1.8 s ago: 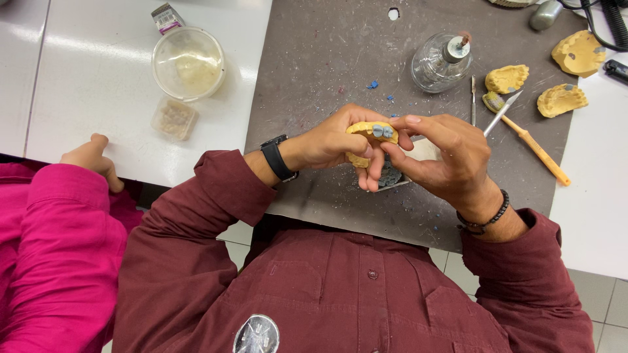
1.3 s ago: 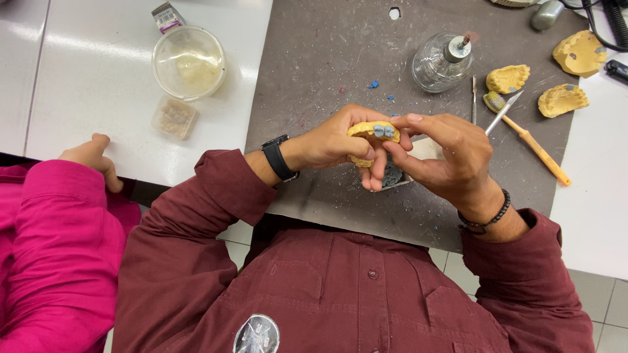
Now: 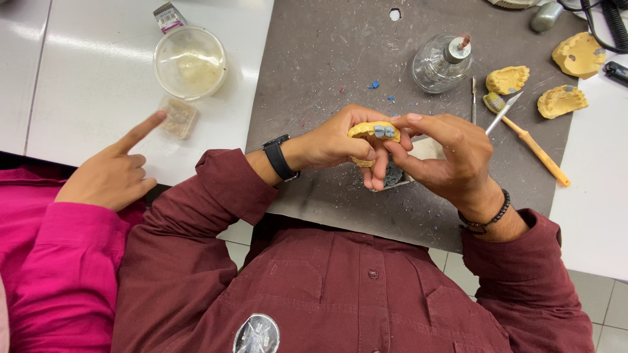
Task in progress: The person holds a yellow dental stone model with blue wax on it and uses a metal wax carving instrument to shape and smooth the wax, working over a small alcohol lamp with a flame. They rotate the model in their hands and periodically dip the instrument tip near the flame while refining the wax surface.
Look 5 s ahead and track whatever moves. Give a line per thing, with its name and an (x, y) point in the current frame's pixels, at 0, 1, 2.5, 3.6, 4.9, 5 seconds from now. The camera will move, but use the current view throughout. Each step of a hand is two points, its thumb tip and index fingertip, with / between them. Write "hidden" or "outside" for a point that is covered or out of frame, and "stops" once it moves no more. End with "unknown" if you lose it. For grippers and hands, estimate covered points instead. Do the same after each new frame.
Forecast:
yellow horseshoe dental model with blue wax: (369, 131) (368, 132) (385, 117) (381, 109) (371, 107) (372, 108)
small blue-grey wax tooth piece: (389, 131) (389, 132) (402, 123) (447, 96) stops
silver metal wax carving knife: (492, 126) (492, 126) (492, 126) (487, 133) (524, 84) (524, 84)
left hand: (372, 155)/(406, 145) (372, 154)/(404, 146) (383, 136)/(397, 102) (383, 129)/(393, 90) (382, 118)/(383, 91) (383, 119)/(383, 92)
right hand: (385, 143)/(412, 116) (384, 143)/(408, 117) (401, 126)/(421, 107) (487, 106)/(509, 97) (435, 98)/(455, 95) (440, 96)/(456, 95)

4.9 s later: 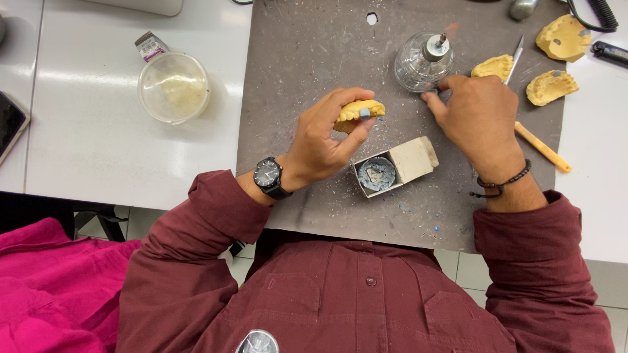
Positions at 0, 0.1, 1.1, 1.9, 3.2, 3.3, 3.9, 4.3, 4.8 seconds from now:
yellow horseshoe dental model with blue wax: (358, 112) (359, 112) (361, 123) (363, 126) stops
small blue-grey wax tooth piece: (432, 92) (431, 92) (416, 98) (403, 113) (385, 128) (384, 126) (381, 122) (382, 126) (384, 128)
left hand: (371, 122)/(368, 95) (371, 122)/(368, 95) (377, 134)/(382, 113) (378, 137)/(383, 116) (378, 143)/(387, 114) (380, 142)/(387, 112) (380, 139)/(388, 115) stops
right hand: (424, 96)/(444, 91) (428, 94)/(445, 91) (422, 104)/(421, 89) (405, 122)/(406, 103) (387, 136)/(393, 105) (389, 133)/(395, 103) (391, 136)/(399, 104) (392, 138)/(399, 110) (392, 139)/(399, 115)

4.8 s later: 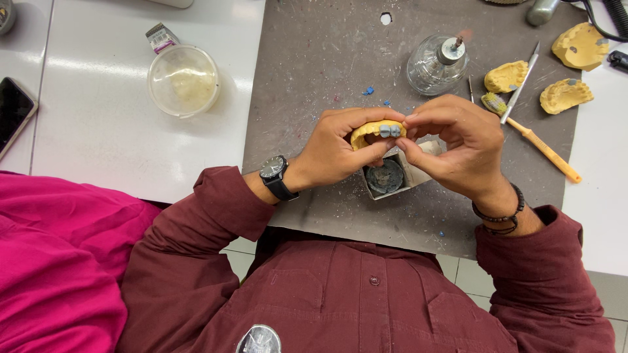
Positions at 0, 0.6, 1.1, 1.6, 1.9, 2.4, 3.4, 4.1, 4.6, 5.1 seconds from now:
small blue-grey wax tooth piece: (395, 130) (446, 115) (401, 132) (394, 133) (394, 129) stops
left hand: (387, 144)/(401, 119) (390, 145)/(403, 122) (387, 146)/(402, 121) (386, 146)/(403, 121) (387, 144)/(400, 118) (379, 134)/(384, 110) (376, 146)/(394, 97) (361, 93)/(395, 85) (355, 93)/(400, 106) (353, 95)/(400, 106)
right hand: (401, 142)/(409, 118) (442, 120)/(456, 105) (402, 138)/(411, 124) (394, 144)/(403, 121) (402, 139)/(405, 110) (387, 143)/(393, 113) (386, 143)/(391, 112) (388, 139)/(399, 97) (386, 141)/(394, 101) (389, 137)/(395, 101)

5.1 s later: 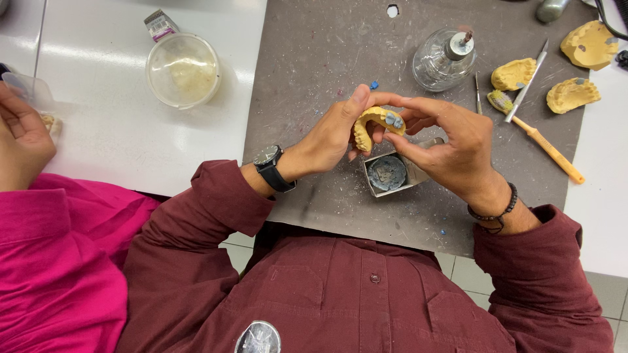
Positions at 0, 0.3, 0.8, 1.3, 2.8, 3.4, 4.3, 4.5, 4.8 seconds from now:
left hand: (357, 90)/(404, 102) (355, 82)/(400, 97) (362, 80)/(408, 114) (389, 136)/(405, 106) (384, 132)/(404, 103) (383, 134)/(405, 108) (383, 143)/(397, 97) (374, 140)/(389, 91) (377, 137)/(388, 76)
right hand: (392, 133)/(399, 97) (390, 137)/(399, 97) (392, 136)/(403, 96) (397, 129)/(410, 99) (398, 129)/(401, 110) (398, 135)/(401, 110) (406, 132)/(421, 96) (402, 136)/(414, 103) (395, 140)/(411, 107)

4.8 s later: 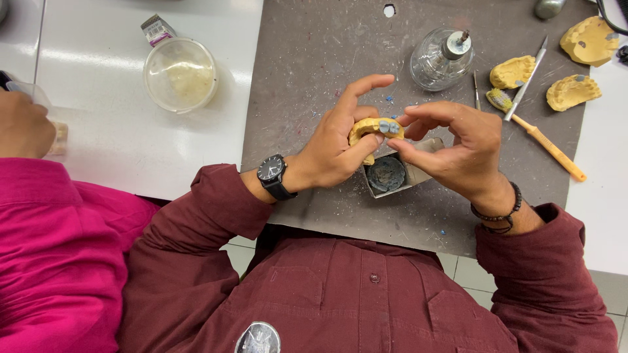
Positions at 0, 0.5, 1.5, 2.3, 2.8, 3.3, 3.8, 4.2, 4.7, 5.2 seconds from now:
small blue-grey wax tooth piece: (394, 128) (393, 124) (394, 128) (395, 125) (395, 123) (396, 116) (395, 119) (395, 121) (394, 126) (394, 127)
left hand: (376, 138)/(386, 76) (378, 135)/(390, 87) (376, 139)/(396, 91) (376, 137)/(394, 88) (374, 137)/(394, 90) (372, 122)/(395, 87) (375, 123)/(401, 101) (375, 127)/(402, 102) (371, 135)/(400, 98) (371, 133)/(399, 95)
right hand: (394, 140)/(409, 107) (395, 134)/(409, 105) (392, 136)/(401, 113) (392, 134)/(400, 112) (392, 134)/(402, 111) (396, 126)/(404, 100) (394, 129)/(406, 106) (394, 130)/(404, 109) (393, 133)/(403, 112) (392, 135)/(403, 120)

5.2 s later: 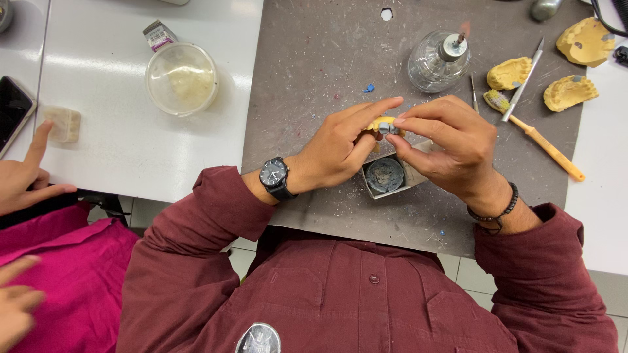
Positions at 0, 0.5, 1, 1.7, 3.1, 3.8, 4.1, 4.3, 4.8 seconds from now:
yellow horseshoe dental model with blue wax: (379, 125) (378, 124) (377, 123) (377, 129) (368, 122) (377, 110) (376, 109) (377, 110) (383, 104)
small blue-grey wax tooth piece: (392, 128) (394, 124) (393, 123) (392, 130) (386, 117) (401, 102) (399, 103) (401, 102) (408, 102)
left hand: (370, 135)/(397, 97) (368, 134)/(398, 94) (367, 132)/(398, 94) (392, 149)/(401, 97) (381, 142)/(394, 85) (389, 154)/(383, 88) (391, 151)/(383, 96) (391, 149)/(383, 95) (391, 144)/(391, 84)
right hand: (390, 136)/(401, 121) (392, 135)/(401, 112) (393, 131)/(398, 113) (399, 133)/(400, 110) (392, 130)/(390, 113) (406, 117)/(414, 98) (405, 117)/(413, 102) (406, 116)/(414, 101) (409, 115)/(420, 99)

